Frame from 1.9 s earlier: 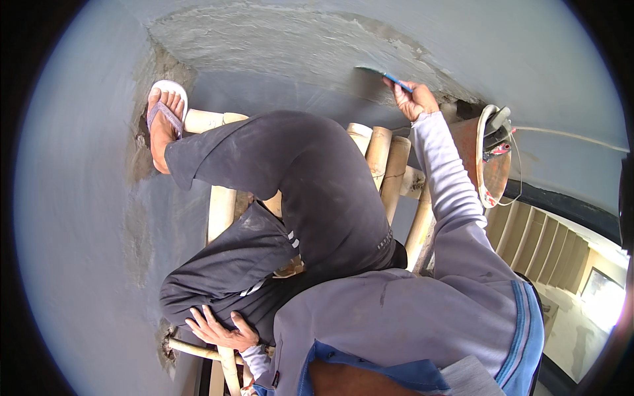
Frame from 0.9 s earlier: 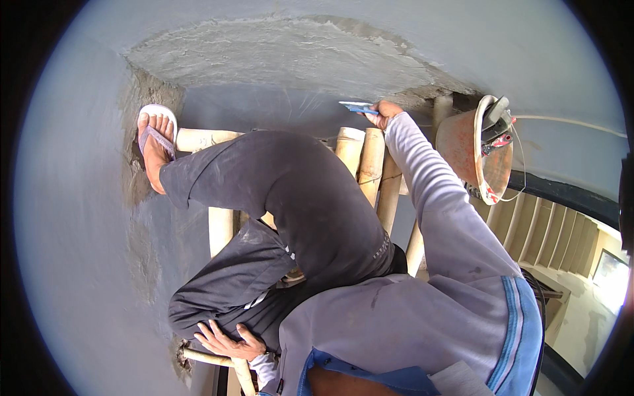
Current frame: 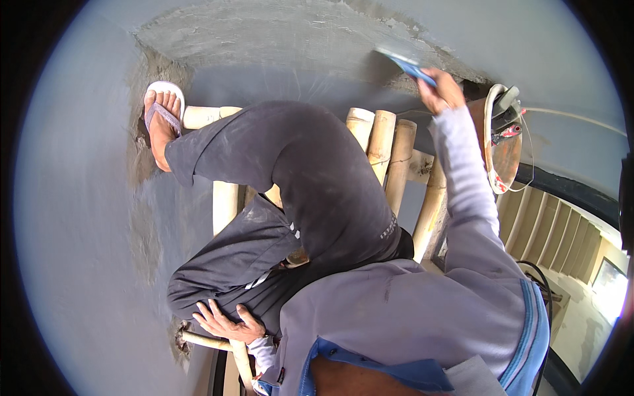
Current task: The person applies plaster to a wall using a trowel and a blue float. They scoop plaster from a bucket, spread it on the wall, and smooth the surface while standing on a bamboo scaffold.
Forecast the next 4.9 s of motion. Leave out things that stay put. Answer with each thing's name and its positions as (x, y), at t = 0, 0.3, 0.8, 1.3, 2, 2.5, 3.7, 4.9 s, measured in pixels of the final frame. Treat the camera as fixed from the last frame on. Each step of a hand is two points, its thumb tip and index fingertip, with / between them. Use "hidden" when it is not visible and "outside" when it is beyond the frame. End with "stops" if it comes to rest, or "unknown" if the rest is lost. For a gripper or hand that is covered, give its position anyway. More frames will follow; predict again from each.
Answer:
blue plastic plaster scraper: (406, 66) (377, 94) (375, 72) (383, 95) (368, 87) (404, 70) (315, 78) (347, 74)
right hand: (424, 70)/(415, 67) (392, 92)/(389, 93) (390, 75)/(385, 73) (395, 94)/(392, 95) (379, 87)/(376, 87) (421, 74)/(415, 73) (325, 78)/(322, 77) (372, 73)/(363, 70)

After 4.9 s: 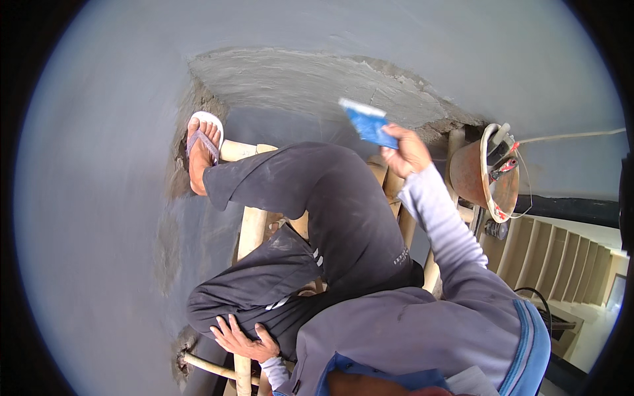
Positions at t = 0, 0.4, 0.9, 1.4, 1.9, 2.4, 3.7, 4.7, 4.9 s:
blue plastic plaster scraper: (369, 124) (349, 135) (366, 123) (407, 94) (366, 150) (246, 272) (279, 131) (307, 99) (321, 104)
right hand: (389, 124)/(382, 121) (359, 132)/(355, 133) (376, 123)/(370, 124) (425, 103)/(415, 100) (390, 147)/(377, 130) (266, 268)/(245, 235) (296, 126)/(287, 124) (321, 101)/(311, 98) (333, 111)/(326, 108)

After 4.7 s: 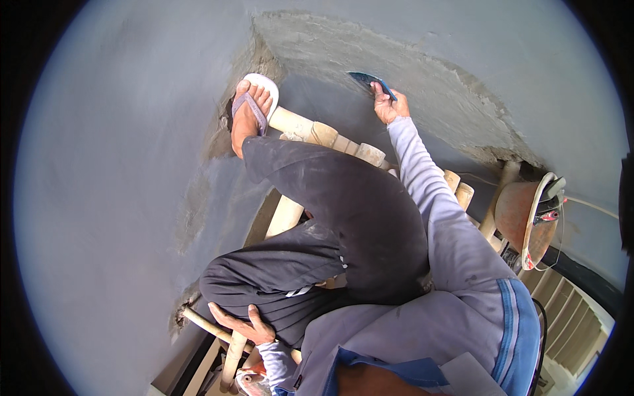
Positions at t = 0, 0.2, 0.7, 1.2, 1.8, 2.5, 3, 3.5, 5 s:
blue plastic plaster scraper: (371, 83) (388, 94) (359, 109) (363, 92) (368, 115) (381, 94) (376, 115) (370, 101) (412, 87)
left hand: (251, 305)/(212, 304) (251, 309)/(213, 305) (250, 309)/(213, 303) (250, 309)/(212, 305) (262, 371)/(412, 267) (313, 363)/(429, 304) (314, 365)/(423, 319) (170, 359)/(310, 299) unknown
right hand: (387, 90)/(376, 84) (399, 105)/(392, 100) (366, 108)/(363, 107) (372, 90)/(370, 89) (377, 117)/(371, 115) (393, 100)/(382, 95) (386, 116)/(382, 116) (373, 102)/(368, 99) (426, 94)/(413, 87)

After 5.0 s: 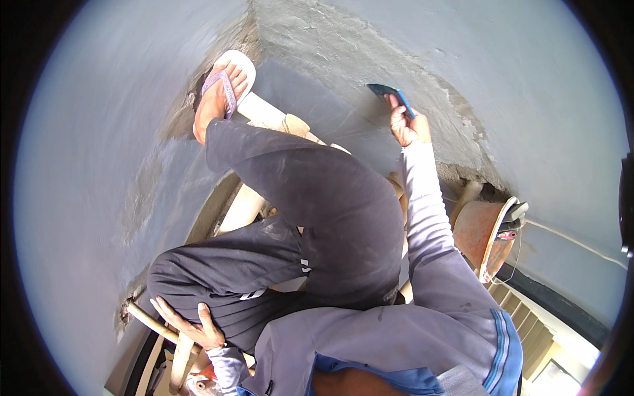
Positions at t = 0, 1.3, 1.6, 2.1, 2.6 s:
blue plastic plaster scraper: (392, 96) (383, 90) (377, 135) (355, 121) (399, 113)
right hand: (405, 105)/(393, 96) (394, 100)/(385, 96) (390, 138)/(387, 135) (361, 123)/(359, 121) (409, 120)/(400, 115)

